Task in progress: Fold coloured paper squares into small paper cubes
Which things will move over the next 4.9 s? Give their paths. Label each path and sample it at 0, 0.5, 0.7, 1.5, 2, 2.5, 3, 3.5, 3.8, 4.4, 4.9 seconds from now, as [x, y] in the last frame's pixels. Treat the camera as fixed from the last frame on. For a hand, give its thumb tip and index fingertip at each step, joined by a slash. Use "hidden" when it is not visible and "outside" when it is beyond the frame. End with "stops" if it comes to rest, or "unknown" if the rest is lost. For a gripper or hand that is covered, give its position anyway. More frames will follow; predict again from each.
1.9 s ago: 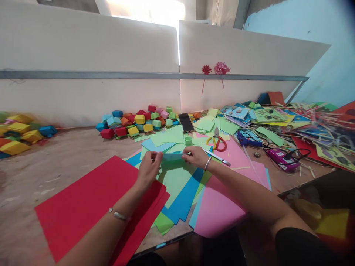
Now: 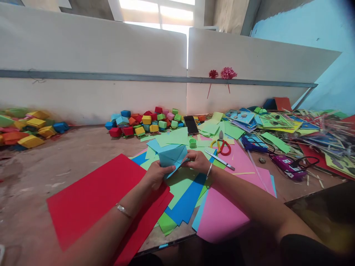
light blue folded paper: [173, 157] [177, 154] [178, 153] [176, 156] [175, 159] [176, 159] [177, 151] [175, 154] [177, 154] [178, 155] [180, 151]
left hand: [180, 167]/[175, 162] [173, 153]/[177, 155] [175, 155]/[176, 154] [176, 162]/[174, 159] [173, 160]/[171, 156] [166, 160]/[169, 156] [168, 153]/[168, 148] [169, 156]/[166, 151] [173, 157]/[169, 152] [173, 159]/[166, 152] [173, 155]/[167, 159]
right hand: [179, 165]/[181, 165] [183, 155]/[187, 158] [183, 155]/[188, 158] [182, 158]/[185, 156] [183, 159]/[179, 154] [187, 156]/[182, 154] [180, 164]/[181, 155] [183, 152]/[183, 145] [184, 155]/[185, 145] [184, 157]/[185, 146] [187, 152]/[188, 143]

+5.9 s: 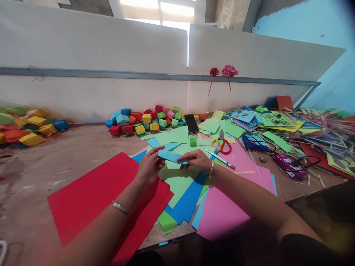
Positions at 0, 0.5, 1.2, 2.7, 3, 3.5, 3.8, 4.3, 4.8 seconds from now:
light blue folded paper: [172, 157] [162, 154] [174, 168] [183, 159] [185, 162] [183, 160] [184, 162] [182, 163] [182, 164]
left hand: [164, 149]/[164, 147] [174, 155]/[174, 152] [176, 172]/[180, 169] [184, 164]/[186, 167] [185, 167]/[188, 168] [180, 162]/[179, 165] [177, 162]/[180, 163] [175, 163]/[179, 163] [177, 164]/[178, 166]
right hand: [183, 164]/[177, 161] [182, 166]/[178, 169] [179, 167]/[178, 166] [189, 151]/[189, 154] [188, 156]/[191, 160] [179, 167]/[183, 157] [181, 164]/[182, 161] [180, 170]/[180, 162] [183, 167]/[181, 164]

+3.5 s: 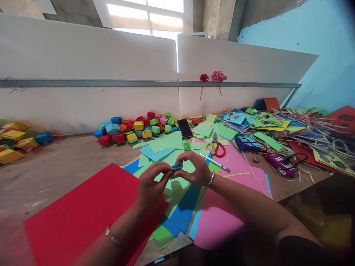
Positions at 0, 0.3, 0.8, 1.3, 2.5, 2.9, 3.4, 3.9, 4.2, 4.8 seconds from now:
light blue folded paper: [177, 167] [177, 169] [176, 170] [175, 172] [174, 173] [184, 183] [178, 175] [181, 180] [174, 171] [180, 163]
left hand: [173, 170]/[173, 172] [170, 170]/[173, 171] [168, 171]/[172, 171] [170, 171]/[171, 174] [171, 171]/[170, 177] [176, 171]/[170, 164] [172, 167]/[167, 171] [174, 170]/[172, 171] [167, 163]/[162, 167] [169, 162]/[173, 163]
right hand: [173, 174]/[177, 164] [174, 172]/[175, 168] [173, 178]/[173, 169] [176, 175]/[174, 172] [174, 175]/[177, 173] [175, 167]/[178, 173] [171, 170]/[177, 173] [170, 173]/[181, 176] [175, 160]/[174, 167] [171, 170]/[175, 167]

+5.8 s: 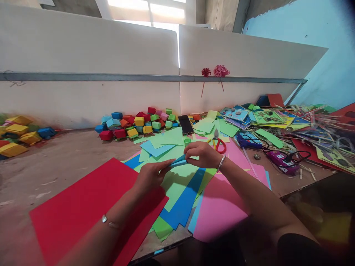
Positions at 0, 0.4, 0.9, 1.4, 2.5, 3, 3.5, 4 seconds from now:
left hand: [168, 167]/[174, 159] [169, 169]/[176, 163] [176, 169]/[179, 166] [174, 165]/[178, 164] [173, 163]/[174, 162] [174, 163]/[175, 163] [175, 163]/[175, 168] [169, 162]/[168, 165]
right hand: [186, 158]/[187, 162] [187, 155]/[186, 153] [188, 159]/[181, 160] [172, 164]/[176, 158] [175, 160]/[179, 163] [175, 156]/[177, 155] [177, 155]/[179, 159] [182, 158]/[183, 158]

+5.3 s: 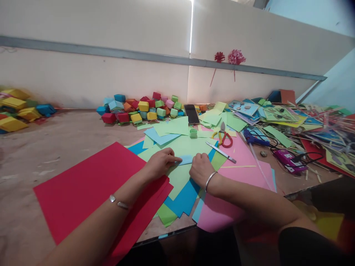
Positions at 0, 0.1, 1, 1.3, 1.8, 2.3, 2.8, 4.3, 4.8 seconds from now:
light blue folded paper: [185, 160] [185, 160] [176, 162] [172, 155] [175, 151] [177, 151] [178, 154] [175, 160] [179, 159]
left hand: [173, 162]/[181, 161] [174, 162]/[182, 161] [173, 159]/[177, 156] [163, 146]/[167, 143] [178, 153]/[180, 145] [176, 153]/[174, 142] [178, 149]/[176, 146] [173, 157]/[172, 161] [175, 170]/[178, 164]
right hand: [194, 165]/[196, 170] [195, 165]/[196, 170] [184, 164]/[184, 166] [186, 155]/[183, 158] [182, 155]/[182, 154] [182, 158]/[180, 154] [182, 155]/[181, 150] [187, 160]/[181, 160] [183, 172]/[182, 162]

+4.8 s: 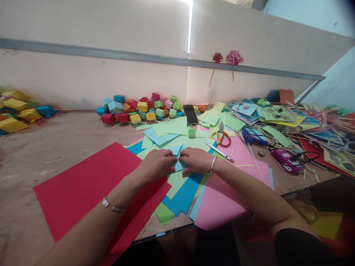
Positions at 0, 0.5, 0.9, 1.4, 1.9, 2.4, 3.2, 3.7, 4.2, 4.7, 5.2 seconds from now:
light blue folded paper: [177, 158] [176, 154] [175, 155] [176, 155] [173, 154] [172, 145] [176, 149] [178, 144] [164, 149] [173, 160] [179, 159]
left hand: [174, 169]/[177, 164] [173, 163]/[171, 167] [168, 156]/[170, 161] [169, 156]/[167, 157] [170, 158]/[164, 152] [174, 149]/[170, 148] [173, 150]/[168, 149] [166, 139]/[174, 142] [171, 156]/[176, 150] [174, 165]/[177, 160] [183, 157]/[188, 161]
right hand: [182, 171]/[181, 162] [183, 161]/[183, 162] [181, 157]/[179, 157] [184, 156]/[186, 156] [183, 156]/[185, 155] [182, 148]/[187, 148] [179, 151]/[181, 148] [183, 148]/[180, 144] [187, 148]/[179, 151] [175, 161]/[175, 163] [185, 149]/[187, 154]

